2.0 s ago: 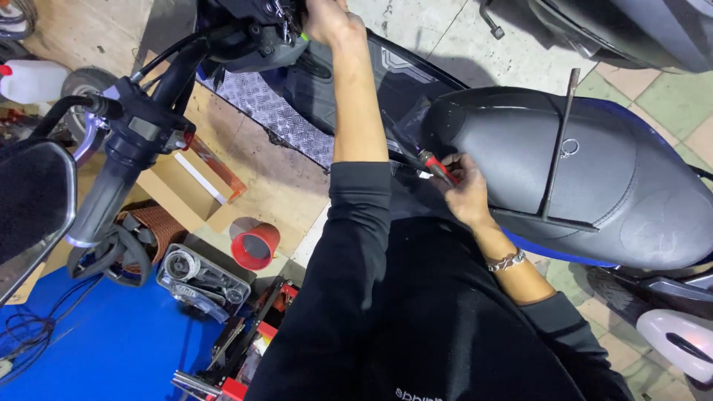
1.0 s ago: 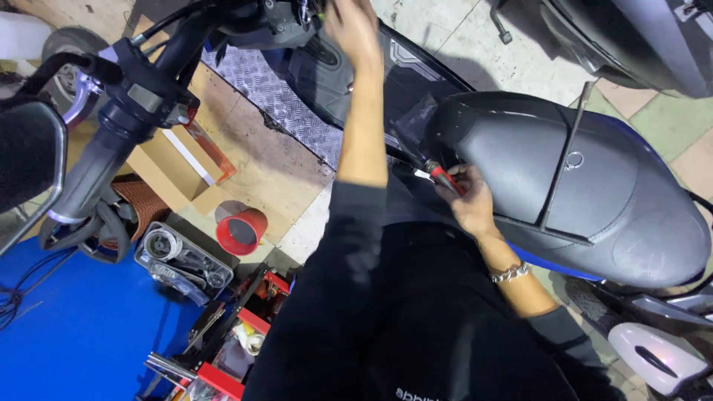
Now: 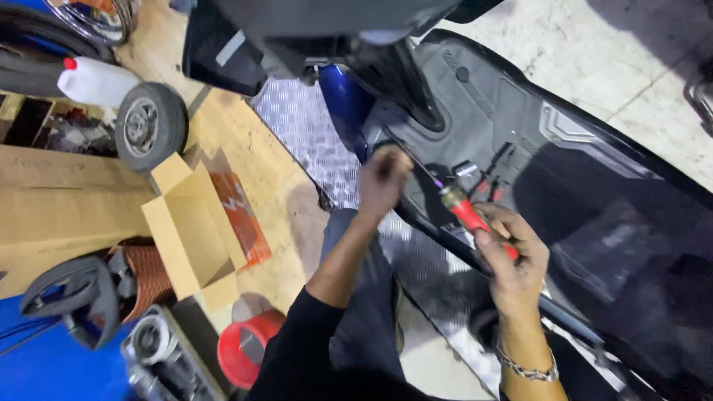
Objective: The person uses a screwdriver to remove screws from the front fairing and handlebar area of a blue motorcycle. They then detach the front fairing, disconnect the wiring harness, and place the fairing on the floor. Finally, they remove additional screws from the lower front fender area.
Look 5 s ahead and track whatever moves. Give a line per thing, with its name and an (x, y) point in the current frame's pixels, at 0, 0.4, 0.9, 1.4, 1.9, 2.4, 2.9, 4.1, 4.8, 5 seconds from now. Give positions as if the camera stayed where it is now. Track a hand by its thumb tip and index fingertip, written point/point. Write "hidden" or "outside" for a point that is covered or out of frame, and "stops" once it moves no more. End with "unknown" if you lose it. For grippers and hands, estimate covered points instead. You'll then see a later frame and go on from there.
red-handled screwdriver: (455, 202) (358, 172) (343, 179) (421, 169) (387, 154) (380, 146) (368, 139) (356, 111) (343, 175) (369, 151)
left hand: (406, 160)/(404, 157) (313, 116)/(318, 101) (258, 85)/(247, 66) (180, 84)/(136, 66) (191, 3)/outside (161, 13)/outside (196, 19)/outside (315, 127)/(362, 100) (366, 148)/(363, 119) (404, 137)/(386, 118)
right hand: (477, 230)/(479, 207) (378, 198)/(377, 178) (363, 210)/(365, 184) (438, 246)/(478, 203) (424, 226)/(453, 180) (416, 219)/(448, 174) (409, 214)/(438, 168) (366, 204)/(372, 124) (343, 289)/(385, 206) (378, 238)/(387, 226)

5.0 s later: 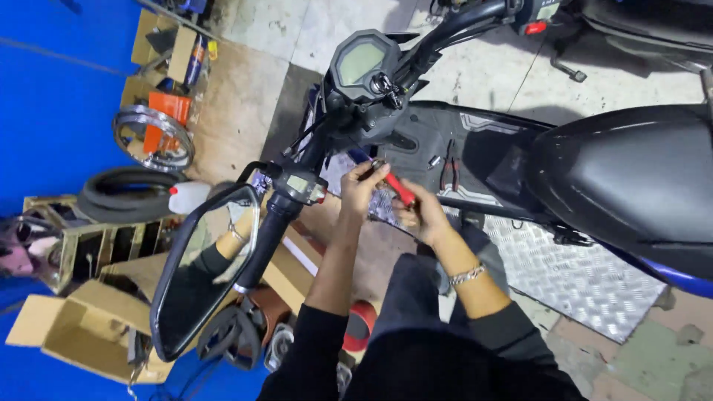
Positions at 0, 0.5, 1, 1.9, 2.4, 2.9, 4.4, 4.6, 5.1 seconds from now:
red-handled screwdriver: (384, 174) (386, 185) (391, 177) (403, 180) (394, 180) (392, 183) (392, 187) (397, 189) (412, 168)
left hand: (391, 168)/(385, 164) (391, 169)/(379, 159) (384, 173)/(375, 166) (372, 154)/(378, 166) (397, 193)/(407, 188) (391, 191)/(406, 188) (385, 191)/(403, 189) (371, 180)/(380, 182) (361, 145)/(366, 142)
right hand: (393, 190)/(395, 189) (402, 183)/(395, 200) (400, 176)/(401, 189) (380, 182)/(390, 170) (370, 164)/(375, 168) (369, 166)/(372, 162) (372, 176)/(373, 169) (375, 174)/(376, 165) (369, 141)/(375, 144)

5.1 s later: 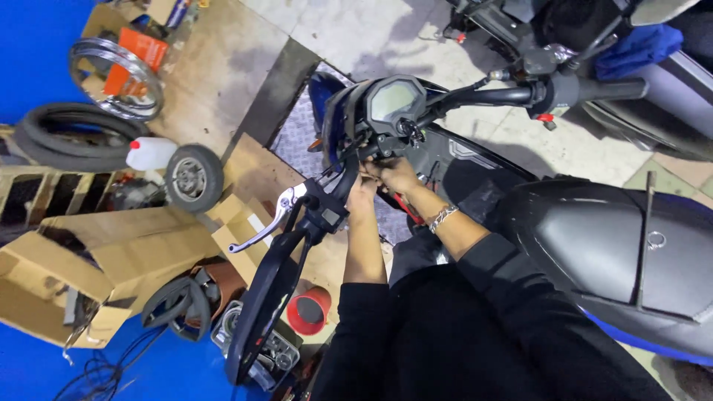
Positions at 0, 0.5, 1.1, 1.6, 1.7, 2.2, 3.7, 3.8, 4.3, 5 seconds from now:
red-handled screwdriver: (399, 202) (402, 205) (454, 247) (470, 250) (471, 247) (469, 259) (456, 158) (457, 157) (460, 151) (465, 176)
left hand: (352, 160)/(357, 159) (330, 156)/(349, 144) (340, 150)/(341, 152) (338, 147)/(340, 148) (333, 150)/(337, 148) (380, 197)/(373, 200) (455, 141)/(442, 141) (456, 139)/(444, 138) (453, 134)/(438, 136) (465, 157)/(451, 158)
right hand: (366, 170)/(370, 171) (383, 184)/(386, 183) (435, 226)/(438, 225) (445, 226)/(448, 226) (445, 226)/(448, 225) (457, 245)/(460, 253) (467, 168)/(463, 160) (468, 165)/(463, 158) (477, 157)/(469, 151) (472, 177)/(471, 183)

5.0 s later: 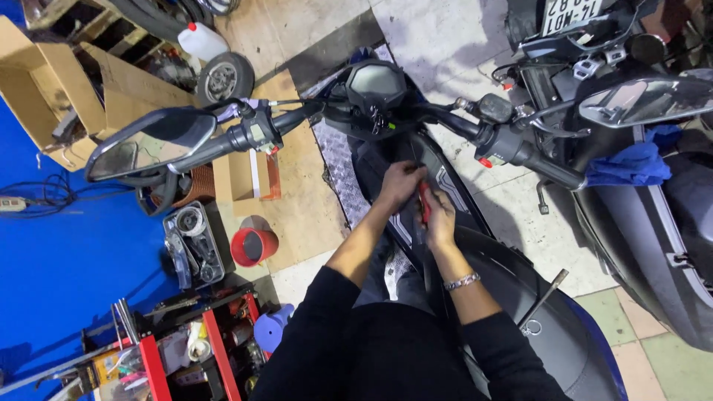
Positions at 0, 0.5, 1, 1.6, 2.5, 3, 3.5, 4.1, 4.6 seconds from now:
red-handled screwdriver: (422, 186) (418, 177) (417, 174) (416, 173) (410, 168) (411, 181) (405, 176) (412, 186) (410, 185)
left hand: (429, 169)/(422, 167) (425, 155)/(418, 155) (422, 152)/(416, 151) (419, 148)/(410, 149) (402, 191)/(399, 192) (401, 194)/(412, 199) (395, 191)/(412, 194) (409, 182)/(414, 190) (410, 188)/(409, 194)
right hand: (427, 189)/(425, 194) (424, 173)/(421, 179) (424, 169)/(419, 175) (418, 171)/(415, 176) (398, 171)/(409, 170) (397, 172)/(414, 163) (402, 174)/(413, 161) (397, 174)/(414, 164) (394, 172)/(411, 168)

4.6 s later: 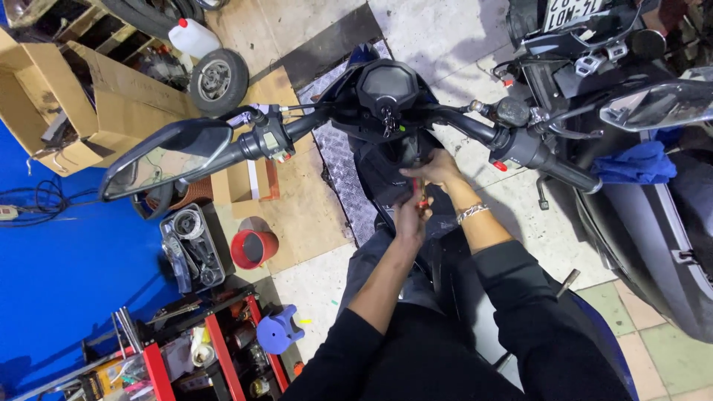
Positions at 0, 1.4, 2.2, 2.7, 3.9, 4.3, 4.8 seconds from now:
red-handled screwdriver: (418, 184) (423, 168) (424, 172) (416, 174) (363, 260) (390, 239) (419, 186)
left hand: (418, 187)/(416, 193) (433, 186)/(425, 192) (429, 182)/(429, 189) (413, 182)/(423, 190) (365, 260)/(356, 273) (390, 262)/(390, 253) (428, 171)/(424, 170)
right hand: (402, 171)/(418, 166) (412, 139)/(420, 136) (411, 146)/(418, 147) (427, 131)/(425, 136) (398, 213)/(397, 221) (389, 237)/(394, 238) (421, 198)/(412, 197)

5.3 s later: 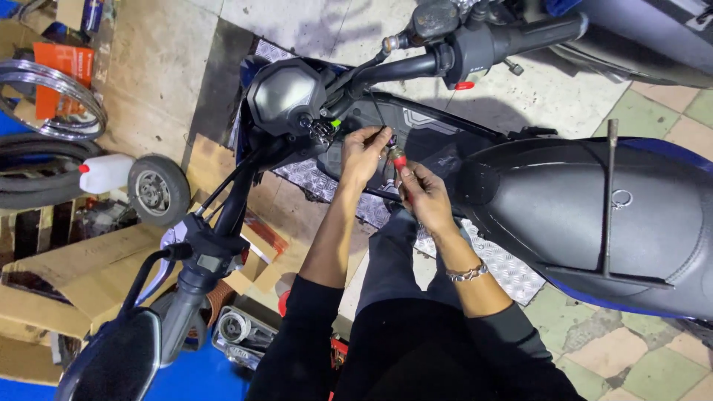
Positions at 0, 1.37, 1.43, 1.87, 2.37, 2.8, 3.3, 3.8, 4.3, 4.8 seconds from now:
red-handled screwdriver: (397, 154) (409, 153) (410, 145) (403, 143) (406, 145) (408, 146) (419, 154) (412, 145) (405, 138) (396, 133)
left hand: (392, 130)/(389, 132) (404, 141)/(400, 138) (401, 140)/(404, 133) (410, 130)/(404, 142) (412, 126)/(416, 132) (398, 132)/(414, 123) unknown
right hand: (405, 167)/(396, 172) (450, 154)/(418, 174) (428, 164)/(411, 158) (446, 147)/(416, 168) (440, 158)/(432, 153) (432, 154)/(423, 170) (411, 167)/(424, 162) (419, 160)/(426, 154) (428, 155)/(425, 162) (409, 167)/(417, 158)

